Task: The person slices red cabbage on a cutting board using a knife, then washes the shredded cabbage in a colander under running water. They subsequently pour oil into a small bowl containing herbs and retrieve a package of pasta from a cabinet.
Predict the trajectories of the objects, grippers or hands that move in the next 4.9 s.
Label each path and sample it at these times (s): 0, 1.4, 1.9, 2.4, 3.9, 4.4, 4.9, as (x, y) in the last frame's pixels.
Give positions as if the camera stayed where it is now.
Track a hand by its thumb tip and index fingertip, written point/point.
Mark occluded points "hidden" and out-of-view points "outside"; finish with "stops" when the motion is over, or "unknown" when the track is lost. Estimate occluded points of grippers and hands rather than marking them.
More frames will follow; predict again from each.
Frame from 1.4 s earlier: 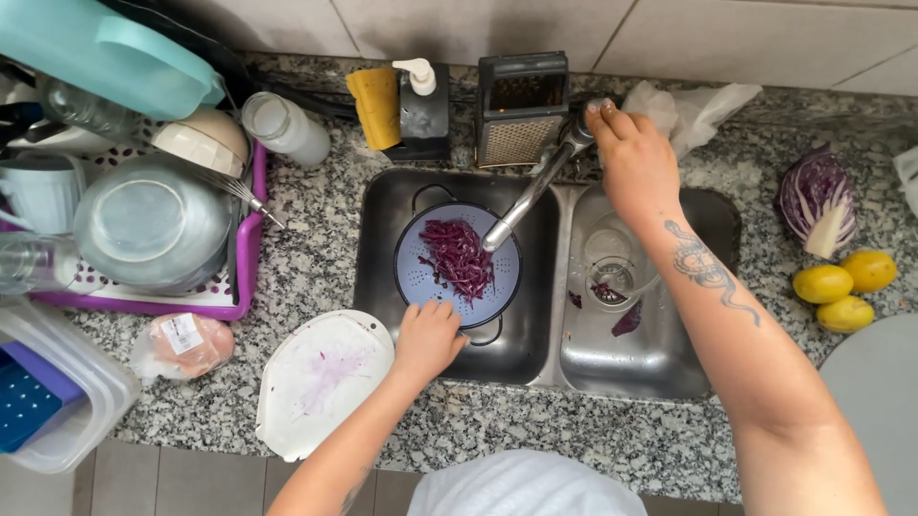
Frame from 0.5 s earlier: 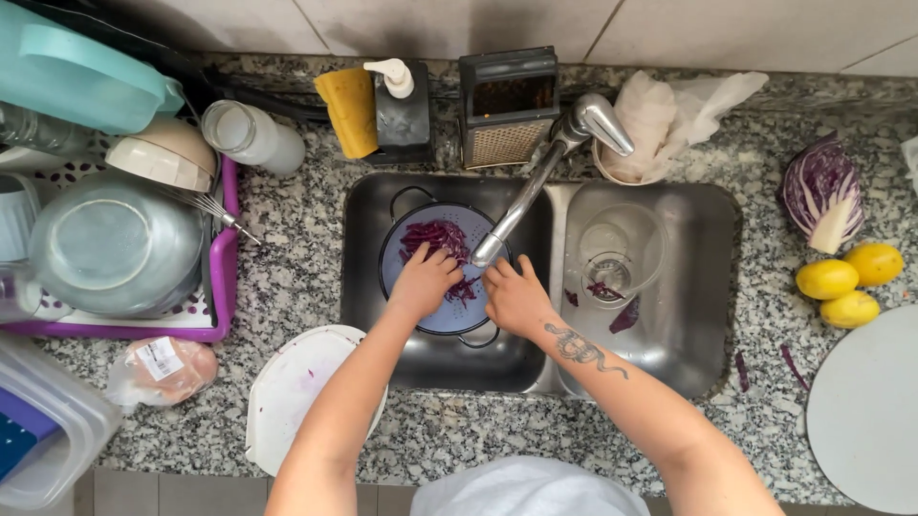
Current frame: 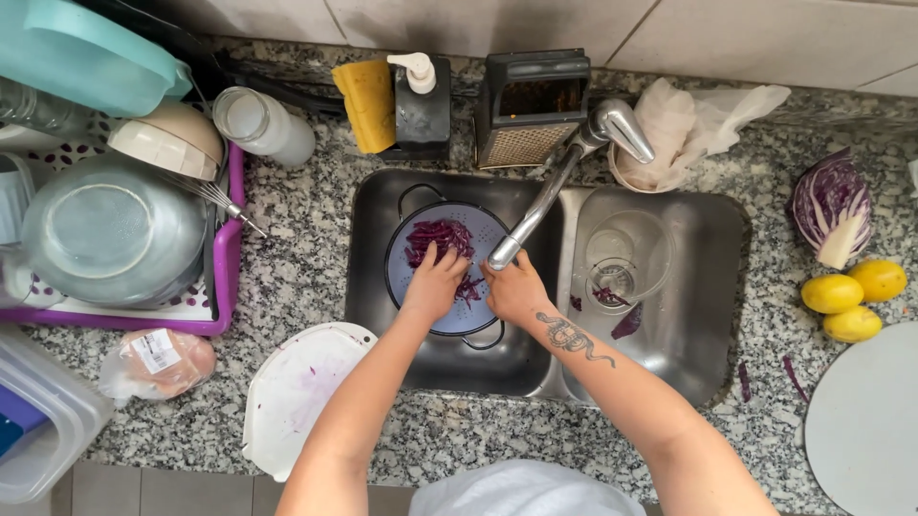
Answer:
shredded red cabbage: (442, 248) (441, 267) (447, 254) (461, 270) (458, 261) (469, 276) (464, 274)
chrome faucet lever: (622, 129) (616, 116) (616, 102) (622, 127) stops
left hand: (454, 284)/(460, 270) (457, 330)/(451, 316) (465, 281)/(459, 230) (469, 268)/(467, 250) (463, 236)/(462, 241) (466, 225)/(463, 232) (447, 266)/(448, 241)
right hand: (490, 290)/(484, 266) (623, 202)/(635, 140) (621, 129)/(616, 87) (598, 196)/(616, 159) (460, 254)/(463, 245) (467, 232)/(473, 238) (461, 269)/(471, 244)

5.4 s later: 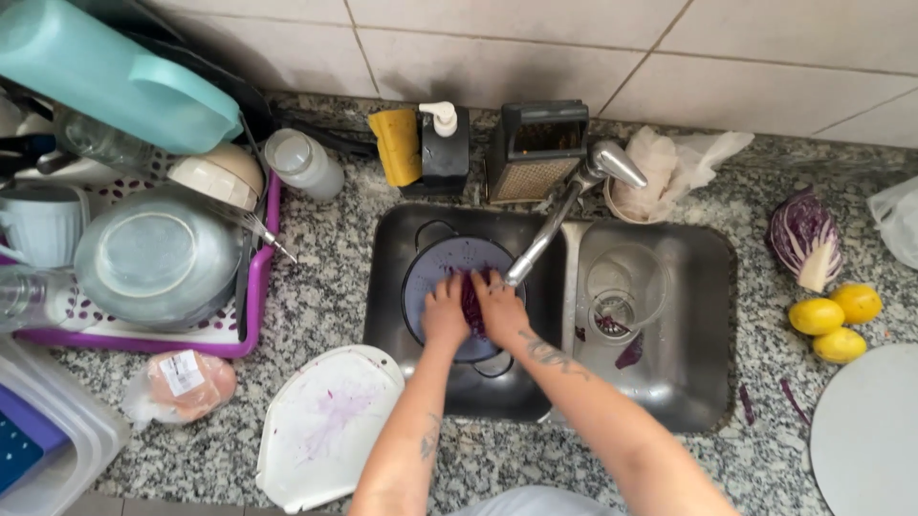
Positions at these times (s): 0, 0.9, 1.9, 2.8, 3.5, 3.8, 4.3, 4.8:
shredded red cabbage: (470, 300) (464, 287) (466, 283) (459, 288) (467, 290) (465, 301) (468, 285) (459, 280)
left hand: (458, 319)/(454, 274) (452, 255)/(468, 267) (467, 283)/(456, 279) (463, 299)/(453, 278) (455, 273)/(440, 264) (449, 320)/(448, 275) (463, 290)/(461, 282) (455, 273)/(457, 275)
right hand: (495, 314)/(478, 272) (444, 287)/(461, 287) (459, 300)/(480, 302) (473, 287)/(470, 271) (465, 272)/(483, 267) (483, 327)/(468, 271) (470, 300)/(474, 277) (460, 300)/(469, 277)

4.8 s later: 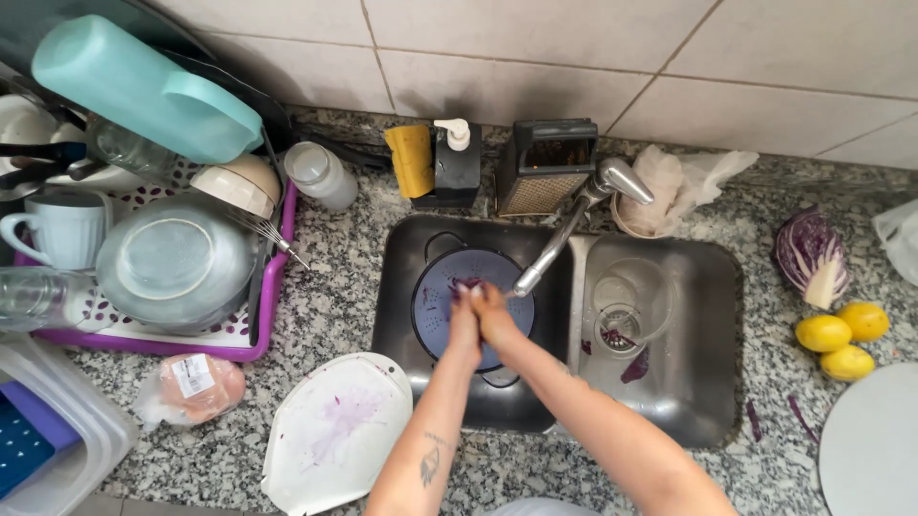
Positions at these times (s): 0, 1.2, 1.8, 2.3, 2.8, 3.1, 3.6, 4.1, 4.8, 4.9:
shredded red cabbage: (468, 292) (466, 294) (461, 308) (475, 307) (468, 298) (468, 301) (473, 308) (474, 306) (477, 317) (474, 316)
left hand: (465, 285)/(465, 288) (493, 298)/(488, 281) (502, 297)/(499, 300) (450, 338)/(456, 277) (463, 317)/(454, 291) (470, 294)/(453, 283) (457, 321)/(452, 275) (465, 321)/(462, 295) (471, 314)/(473, 305) (470, 315)/(472, 307)
right hand: (467, 312)/(476, 290) (496, 308)/(485, 290) (486, 273)/(478, 279) (499, 314)/(480, 278) (478, 316)/(479, 285) (476, 319)/(484, 281) (497, 321)/(486, 285) (481, 323)/(478, 290) (478, 333)/(478, 292) (487, 334)/(485, 294)

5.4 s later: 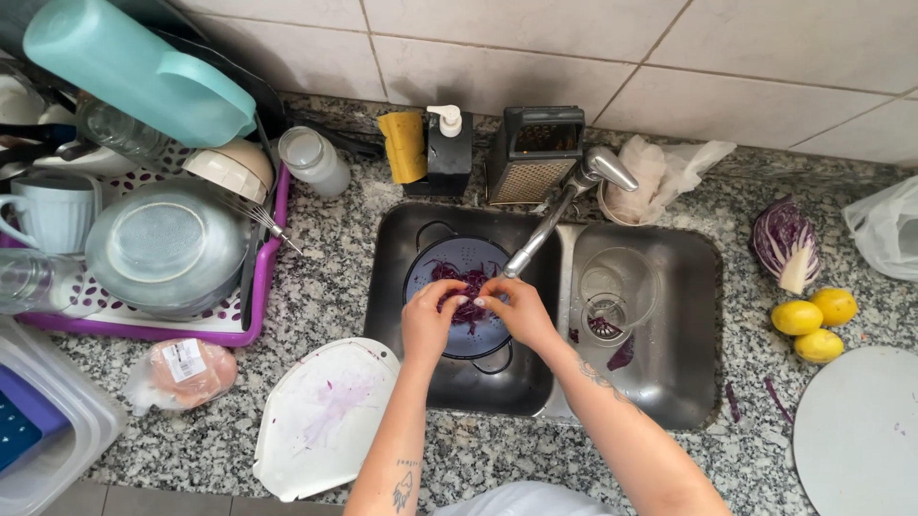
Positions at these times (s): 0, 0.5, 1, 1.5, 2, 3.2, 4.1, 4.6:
left hand: (460, 298)/(464, 288) (469, 303)/(471, 298) (472, 297)/(473, 289) (462, 292)/(459, 299) (455, 292)/(458, 298) (462, 314)/(483, 274) (478, 301)/(481, 275) (454, 289)/(476, 270)
right hand: (476, 301)/(479, 296) (479, 299)/(479, 296) (488, 294)/(483, 298) (492, 306)/(494, 289) (510, 300)/(513, 288) (676, 392)/(627, 358) (568, 349)/(563, 339) (519, 314)/(523, 289)

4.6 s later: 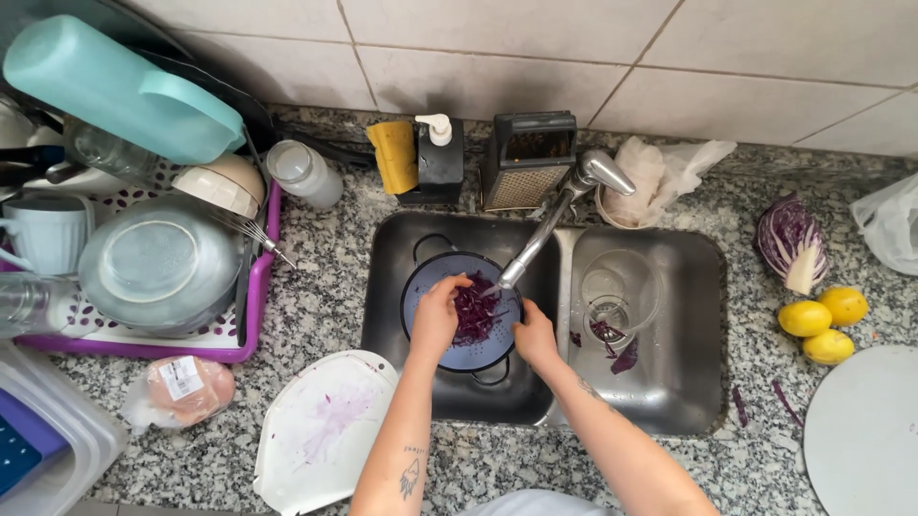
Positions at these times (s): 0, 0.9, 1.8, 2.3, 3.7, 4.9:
shredded red cabbage: (470, 308) (447, 305) (463, 285) (474, 310) (452, 298) (458, 294)
left hand: (447, 300)/(468, 281) (498, 313)/(496, 301) (476, 316)/(480, 274) (462, 304)/(456, 288) (461, 294)/(461, 292) (450, 300)/(443, 276)
right hand: (514, 324)/(518, 298) (507, 336)/(509, 317) (501, 335)/(508, 315) (499, 335)/(514, 313) (473, 281)/(479, 290) (461, 299)/(467, 277)

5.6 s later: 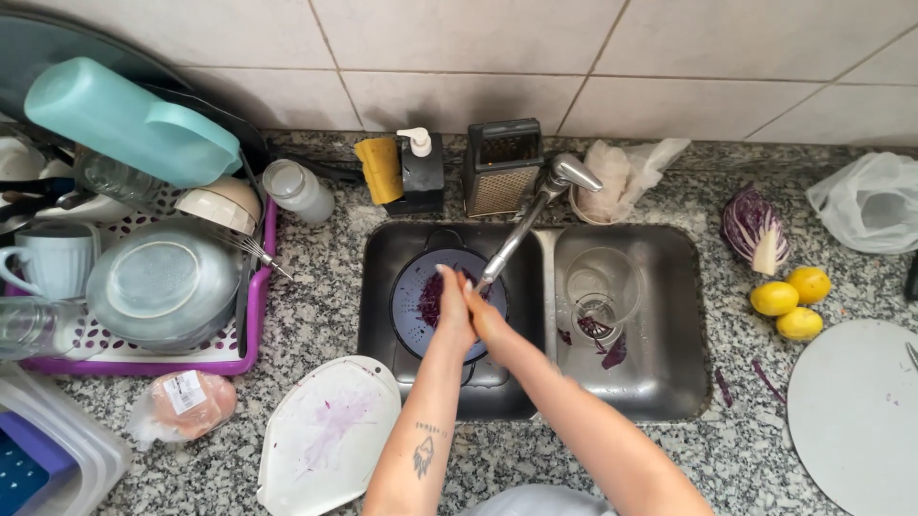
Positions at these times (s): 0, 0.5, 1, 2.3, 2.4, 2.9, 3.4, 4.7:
shredded red cabbage: (443, 298) (469, 322) (461, 308) (476, 309) (479, 315) (491, 322) (478, 316) (460, 300)
left hand: (442, 262)/(463, 274) (477, 282)/(477, 275) (472, 259)/(468, 277) (472, 294)/(474, 274) (485, 294)/(486, 276) (495, 296)/(491, 287) (484, 293)/(482, 292) (463, 328)/(462, 324)
right hand: (457, 304)/(452, 282) (454, 279)/(458, 272) (462, 267)/(459, 266) (484, 326)/(479, 297) (492, 351)/(481, 330) (748, 378)/(772, 365) (560, 352)/(541, 328) (530, 333)/(525, 316)

